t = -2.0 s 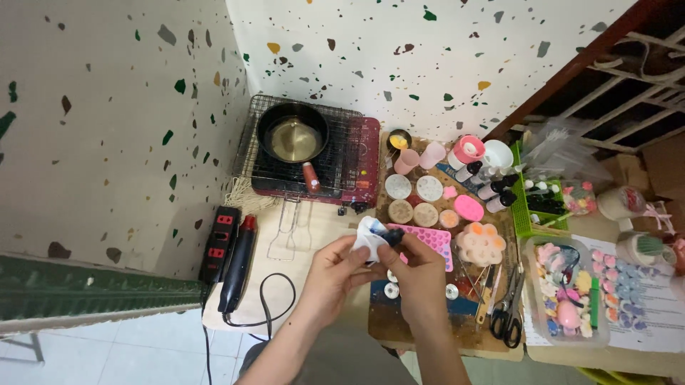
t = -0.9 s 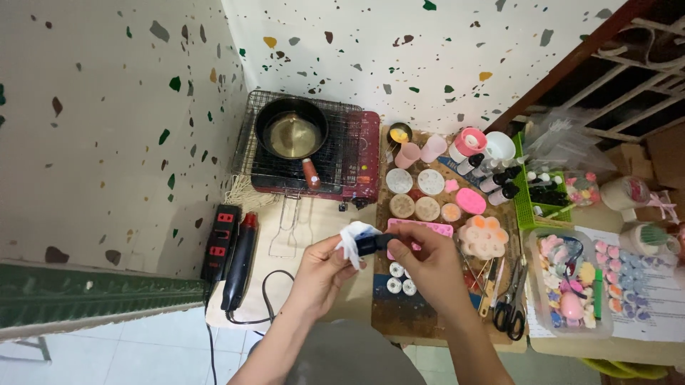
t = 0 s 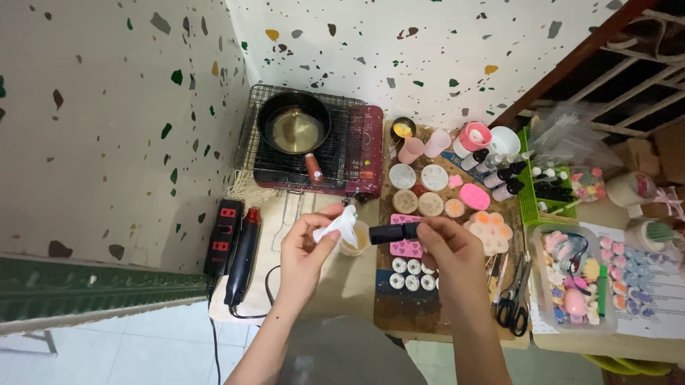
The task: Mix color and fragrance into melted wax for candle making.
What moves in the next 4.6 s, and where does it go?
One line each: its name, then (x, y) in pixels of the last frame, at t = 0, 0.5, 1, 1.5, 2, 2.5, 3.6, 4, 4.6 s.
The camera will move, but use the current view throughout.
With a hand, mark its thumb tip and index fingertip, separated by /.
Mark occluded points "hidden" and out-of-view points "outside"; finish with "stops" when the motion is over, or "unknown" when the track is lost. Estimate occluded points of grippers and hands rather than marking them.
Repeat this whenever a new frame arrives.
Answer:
white stained tissue: (340, 226) (354, 246) (361, 251) (352, 269) (353, 277) (339, 307) (355, 304) (337, 325) (400, 308)
small dark dye bottle: (386, 233) (376, 235) (376, 240) (370, 254) (372, 264) (423, 312) (460, 375) (460, 371) (424, 325)
black bottle cap: (411, 230) (401, 237) (392, 244) (383, 251) (393, 263) (439, 315) (478, 380) (479, 376) (461, 325)
left hand: (336, 234)/(331, 226) (367, 258)/(357, 241) (375, 254)/(368, 238) (353, 254)/(356, 245) (352, 261)/(356, 258) (331, 302)/(332, 296) (347, 307)/(349, 296) (339, 329)/(339, 326) (397, 311)/(405, 294)
right hand: (424, 228)/(418, 222) (385, 231)/(383, 232) (382, 234)/(383, 240) (390, 244)/(385, 249) (402, 259)/(395, 259) (449, 314)/(445, 316) (487, 378)/(481, 384) (491, 375)/(483, 379) (460, 333)/(457, 318)

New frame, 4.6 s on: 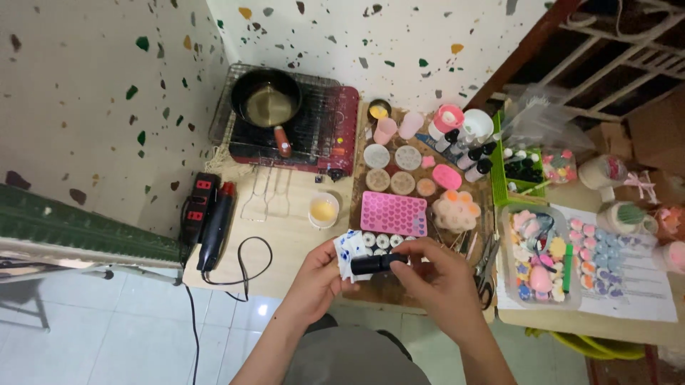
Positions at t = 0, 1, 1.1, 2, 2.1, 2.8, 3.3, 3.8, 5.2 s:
white stained tissue: (349, 252) (283, 199) (282, 194) (301, 189) (303, 191) (318, 195) (318, 196) (315, 194) (294, 204)
small dark dye bottle: (367, 264) (299, 206) (295, 201) (315, 195) (317, 200) hidden hidden hidden (307, 199)
black bottle cap: (396, 261) (324, 205) (315, 199) (349, 186) (361, 194) (380, 235) (377, 237) (380, 245) hidden
left hand: (345, 254)/(356, 241) (286, 210)/(291, 197) (285, 208)/(288, 192) (301, 195)/(311, 194) (310, 200)/(300, 206) (321, 205)/(314, 199) (322, 205)/(313, 198) (321, 202)/(313, 197) (298, 193)/(300, 198)
right hand: (394, 268)/(394, 255) (305, 202)/(310, 170) (324, 207)/(330, 180) (348, 194)/(350, 178) (360, 201)/(364, 187) (377, 240)/(384, 229) (375, 240)/(384, 228) (375, 250)/(383, 239) (385, 285)/(388, 279)

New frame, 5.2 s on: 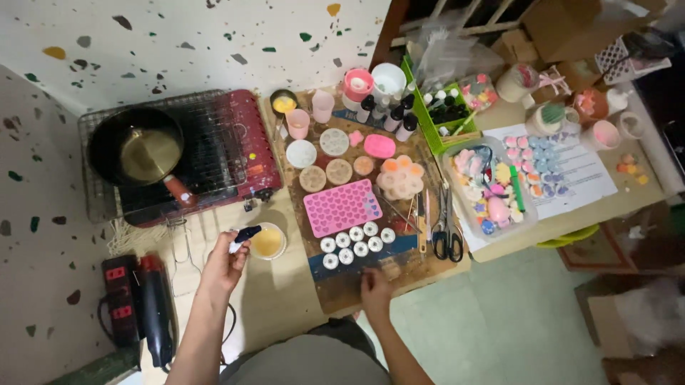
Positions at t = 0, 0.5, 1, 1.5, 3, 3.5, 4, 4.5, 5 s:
white stained tissue: (236, 245) (238, 243) (235, 245) (228, 244) (238, 226) (237, 227) (227, 233) (226, 253) (223, 253)
small dark dye bottle: (247, 233) (250, 233) (247, 233) (238, 233) (258, 235) (255, 236) (245, 232) (234, 244) (232, 245)
black bottle cap: hidden (349, 303) (346, 286) (345, 277) hidden hidden hidden hidden hidden
small metal spoon: (395, 211) (395, 211) (395, 211) (395, 211) (292, 234) (291, 234) (289, 233) (262, 234) (262, 232)
left hand: (234, 232)/(239, 234) (236, 231)/(241, 234) (234, 232)/(238, 234) (225, 231)/(229, 233) (248, 231)/(245, 234) (249, 231)/(242, 234) (231, 231)/(236, 233) (220, 245)/(228, 247) (217, 246)/(227, 247)
right hand: (363, 277)/(364, 271) (338, 309)/(349, 307) (340, 295)/(346, 287) (418, 237)/(421, 236) (329, 226)/(323, 227) (333, 226)/(326, 226) (323, 228)/(320, 225) (268, 234)/(265, 230) (268, 234)/(263, 230)

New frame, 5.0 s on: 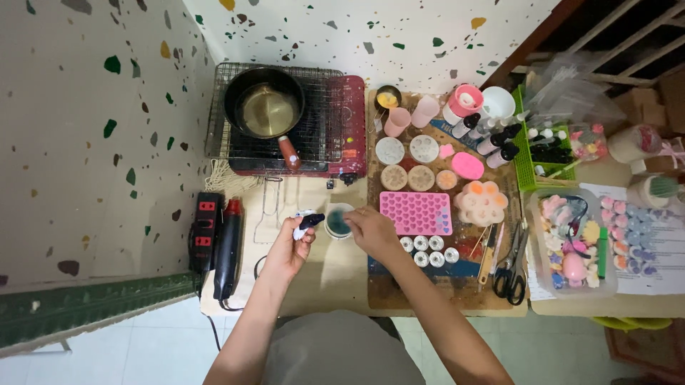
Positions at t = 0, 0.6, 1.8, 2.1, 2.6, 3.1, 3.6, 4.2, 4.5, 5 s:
white stained tissue: (302, 225) (303, 228) (346, 251) (380, 249) (464, 235) (549, 237) (606, 238) (611, 239) (631, 238) (622, 253)
small dark dye bottle: (311, 220) (312, 225) (361, 257) (396, 259) (479, 245) (565, 248) (620, 250) (630, 267) (637, 273) (623, 267)
black bottle cap: hidden hidden (383, 265) (417, 267) (501, 253) (572, 253) (620, 253) (631, 267) (645, 277) (623, 262)
small metal spoon: (344, 218) (359, 216) (359, 216) (359, 216) hidden hidden hidden hidden hidden hidden
left hand: (299, 217)/(306, 220) (298, 224)/(308, 226) (345, 252)/(352, 250) (383, 254)/(388, 252) (469, 245)/(469, 241) (552, 248)/(552, 240) (609, 255)/(607, 235) (617, 250)/(610, 242) (628, 252)/(622, 241) (616, 247)/(609, 256)
right hand: (350, 222)/(347, 217) (379, 236)/(385, 226) (383, 274)/(387, 255) (419, 279)/(425, 260) (517, 285)/(526, 254) (594, 271)/(595, 248) (646, 263)/(635, 250) (653, 278)/(657, 259) (668, 288)/outside (648, 273)/(653, 256)

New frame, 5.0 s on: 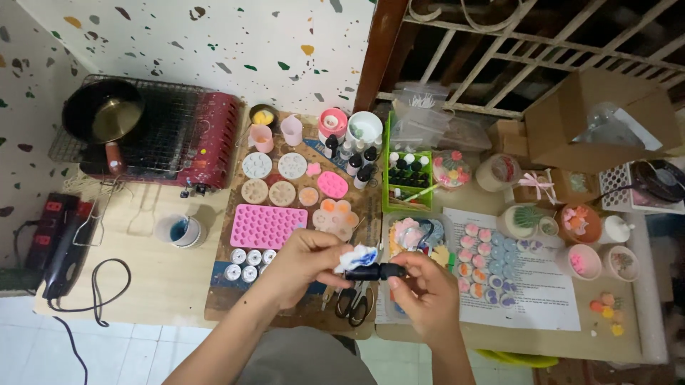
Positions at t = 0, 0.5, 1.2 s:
white stained tissue: (358, 258) (358, 253) (237, 290)
black bottle cap: (392, 271) (383, 255) hidden
left hand: (346, 250)/(351, 261) (351, 249)/(356, 245) (229, 296)/(234, 293)
right hand: (393, 280)/(397, 263) (384, 259)/(384, 249) (412, 176)/(419, 169)

